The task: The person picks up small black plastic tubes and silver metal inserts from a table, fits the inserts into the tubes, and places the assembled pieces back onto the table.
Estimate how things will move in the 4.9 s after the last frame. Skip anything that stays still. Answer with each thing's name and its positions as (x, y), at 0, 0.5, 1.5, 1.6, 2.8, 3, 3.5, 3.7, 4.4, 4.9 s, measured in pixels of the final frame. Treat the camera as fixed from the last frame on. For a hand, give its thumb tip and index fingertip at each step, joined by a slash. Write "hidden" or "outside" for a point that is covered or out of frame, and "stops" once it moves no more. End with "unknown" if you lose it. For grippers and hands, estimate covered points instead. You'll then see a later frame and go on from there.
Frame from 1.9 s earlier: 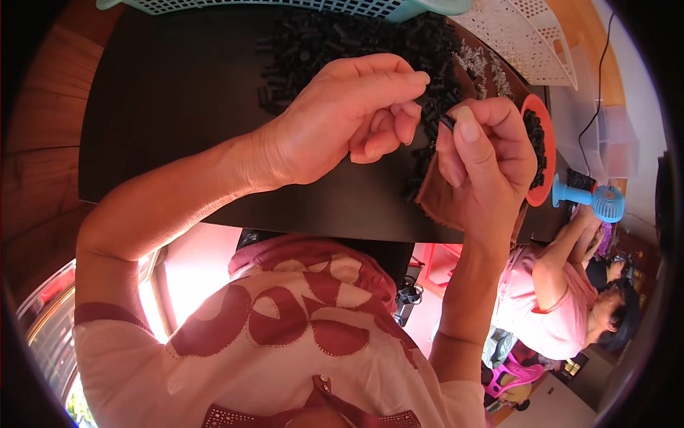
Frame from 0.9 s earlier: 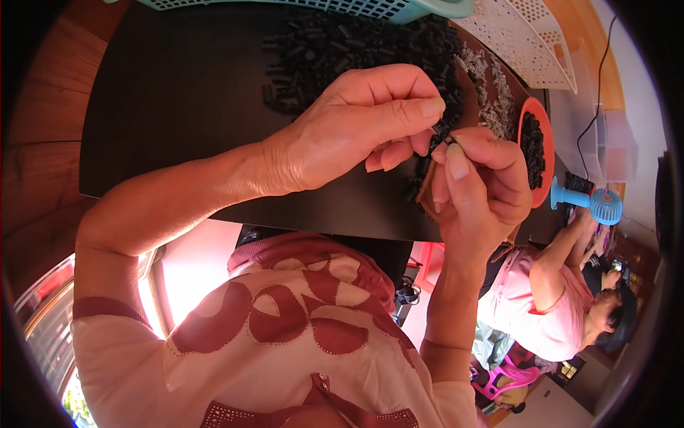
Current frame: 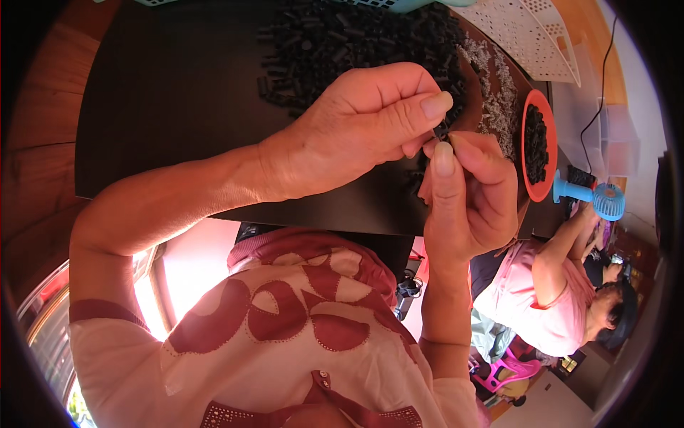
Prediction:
black plastic tube housing: (440, 129) (441, 145) (439, 173) (440, 177) hidden hidden hidden hidden hidden hidden
black plastic plunger piece: (444, 138) (441, 152) hidden hidden hidden hidden hidden hidden hidden hidden
left hand: (446, 95)/(444, 124) (449, 114)/(445, 139) (458, 142)/(422, 170) (458, 145)/(421, 172) (396, 17)/(399, 83) (380, 22)/(389, 75) (392, 14)/(403, 70) (382, 15)/(395, 70) (400, 27)/(404, 78) (440, 110)/(421, 137)
right hand: (435, 154)/(455, 142) (433, 161)/(452, 158) (413, 177)/(443, 156) (414, 178)/(442, 160) (475, 142)/(476, 128) (453, 126)/(454, 116) (439, 104)/(436, 90) (435, 105)/(434, 88) (433, 136)/(441, 127) (425, 141)/(442, 124)

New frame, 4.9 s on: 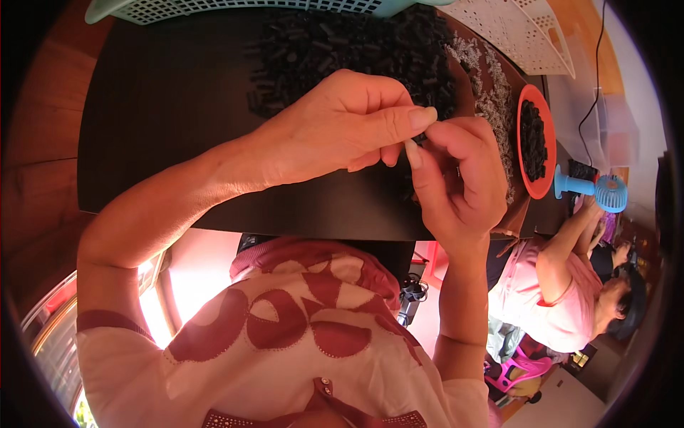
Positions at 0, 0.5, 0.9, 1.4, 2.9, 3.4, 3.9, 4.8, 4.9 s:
left hand: (428, 112)/(411, 140) (433, 104)/(405, 154) (417, 103)/(409, 129) unknown
right hand: (416, 144)/(431, 126) (418, 147)/(436, 136) (508, 156)/(508, 152) (494, 151)/(494, 144) (504, 153)/(501, 140) (497, 157)/(497, 148) (500, 153)/(500, 143) (497, 156)/(499, 149) (498, 157)/(500, 153)

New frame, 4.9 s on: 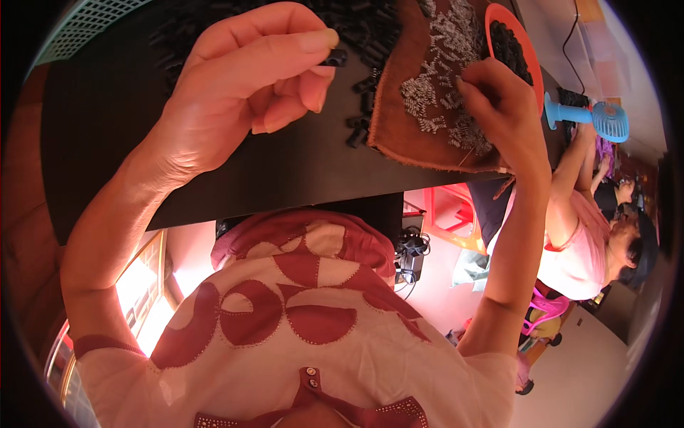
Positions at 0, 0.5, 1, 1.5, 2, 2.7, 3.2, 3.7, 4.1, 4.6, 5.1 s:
black plastic tube housing: (335, 58) (329, 50) (323, 35) (325, 34) outside outside (305, 20) (320, 34) (332, 50) (329, 69) (330, 73)
small silver metal spring: (458, 77) (389, 30) (336, 22) hidden hidden hidden hidden hidden hidden hidden hidden
black plastic plunger piece: hidden hidden hidden hidden hidden (349, 40) (352, 28) (358, 35) (354, 59) (348, 80) (343, 83)
left hand: (308, 25)/(324, 58) (314, 21)/(322, 60) (302, 9)/(315, 56) outside/(315, 53) outside/(288, 4) outside outside/(304, 18) outside/(312, 46) (313, 9)/(323, 54) (324, 14)/(312, 81) (326, 23)/(306, 90)
right hand: (469, 86)/(470, 81) (391, 44)/(386, 21) (344, 23)/(348, 12) (345, 42)/(356, 19) (384, 34)/(383, 27) (359, 42)/(363, 34) (354, 33)/(355, 33) (389, 28)/(377, 22) (364, 73)/(377, 54) (350, 96)/(365, 81) (339, 101)/(356, 89)

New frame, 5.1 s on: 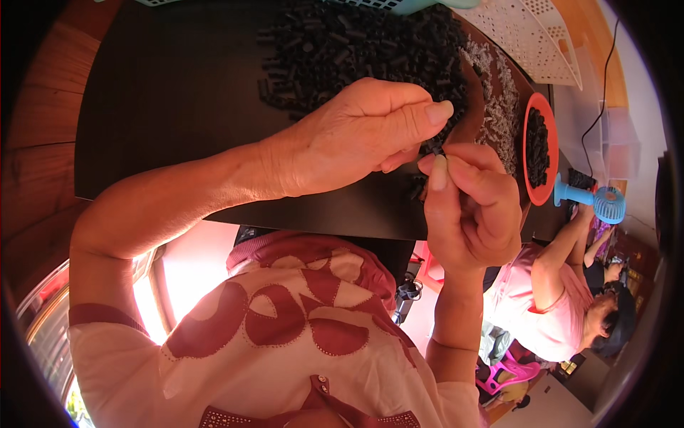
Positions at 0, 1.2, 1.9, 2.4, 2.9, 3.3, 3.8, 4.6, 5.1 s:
black plastic tube housing: (434, 143) (437, 157) (440, 162) (433, 171) (429, 178) (433, 185) (463, 188) hidden hidden
black plastic plunger piece: (439, 153) (437, 168) (440, 172) hidden hidden hidden hidden hidden hidden
left hand: (447, 107)/(410, 149) (456, 115)/(427, 152) (457, 129)/(428, 157) (466, 135)/(425, 166) (464, 135)/(430, 173) (468, 154)/(434, 186) (468, 166)/(422, 202) (378, 1)/(377, 84) (394, 5)/(396, 80)
right hand: (429, 164)/(451, 164) (418, 172)/(453, 127) (419, 179)/(446, 176) (419, 173)/(445, 139) (409, 177)/(442, 147) (406, 178)/(445, 147) (441, 192)/(471, 182) (445, 116)/(443, 104) (449, 104)/(442, 88)

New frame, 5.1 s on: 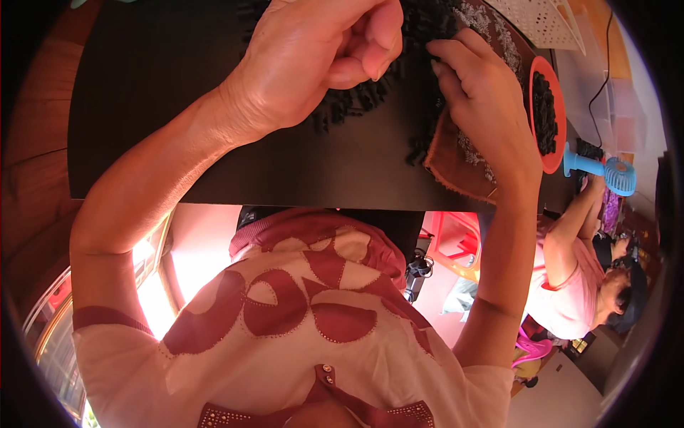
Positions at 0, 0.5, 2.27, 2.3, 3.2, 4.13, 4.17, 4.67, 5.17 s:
black plastic tube housing: hidden hidden (463, 121) (462, 128) (450, 137) (458, 107) (457, 108) (428, 6) outside
left hand: outside/(384, 31) outside/(379, 28) (458, 88)/(450, 123) (459, 98)/(451, 130) (446, 108)/(442, 136) (446, 76)/(448, 118) (446, 78)/(448, 119) outside/(431, 44) outside
right hand: (448, 65)/(439, 49) (442, 58)/(435, 41) (518, 130)/(518, 124) (517, 130)/(517, 124) (505, 115)/(510, 113) (479, 115)/(479, 126) (477, 113)/(480, 127) (485, 75)/(485, 83) (431, 72)/(436, 67)

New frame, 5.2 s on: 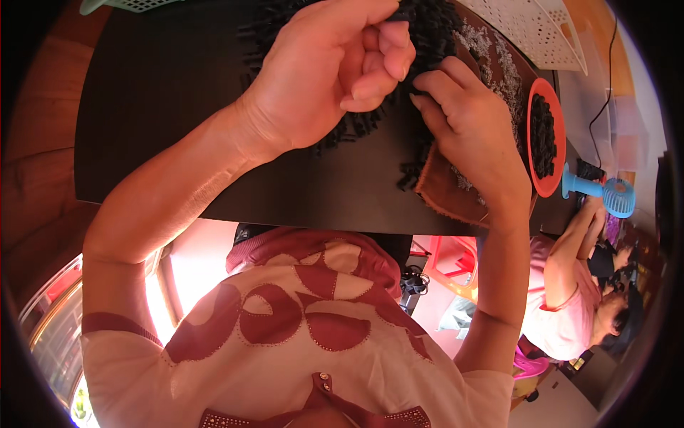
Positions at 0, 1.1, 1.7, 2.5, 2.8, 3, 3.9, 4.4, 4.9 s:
black plastic tube housing: (400, 18) (440, 109) (446, 135) (445, 152) (447, 151) (446, 142) (446, 160) (439, 177) (449, 187)
black plastic plunger piece: (415, 92) (465, 124) (456, 149) (453, 155) (452, 157) (451, 149) (449, 169) hidden hidden
left hand: outside/(388, 24) (431, 80)/(429, 117) (445, 100)/(438, 138) (451, 120)/(410, 155) (453, 122)/(426, 155) (449, 112)/(437, 147) (462, 125)/(437, 153) (463, 139)/(421, 166) (473, 155)/(430, 186)
right hand: (427, 96)/(431, 91) (463, 135)/(472, 123) (450, 153)/(465, 146) unknown

